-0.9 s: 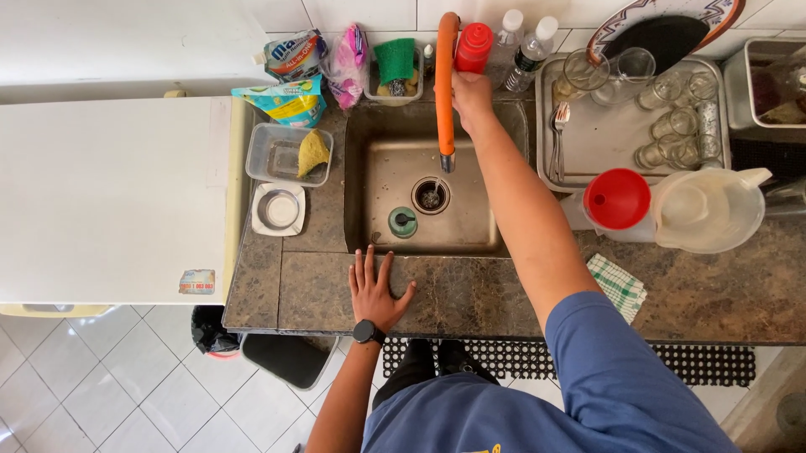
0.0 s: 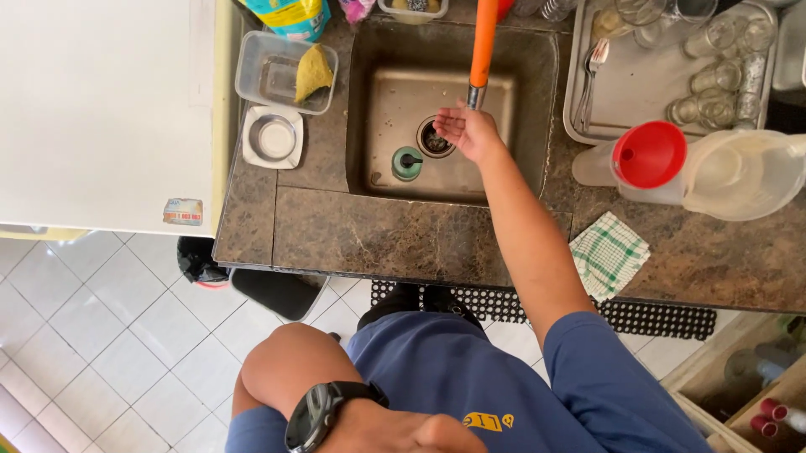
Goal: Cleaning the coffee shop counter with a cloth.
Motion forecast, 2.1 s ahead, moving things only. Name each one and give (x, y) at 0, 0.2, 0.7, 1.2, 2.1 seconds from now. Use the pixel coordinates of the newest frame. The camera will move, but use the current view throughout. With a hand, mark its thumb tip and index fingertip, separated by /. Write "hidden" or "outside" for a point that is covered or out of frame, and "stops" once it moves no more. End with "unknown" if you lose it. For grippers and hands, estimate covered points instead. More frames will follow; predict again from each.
left hand: (410, 430)/(421, 443) (422, 401)/(432, 414) (386, 247)/(396, 257) outside outside
right hand: (462, 94)/(444, 109) (467, 97)/(447, 106) (470, 92)/(452, 100) (477, 109)/(462, 108) (485, 114)/(468, 117)

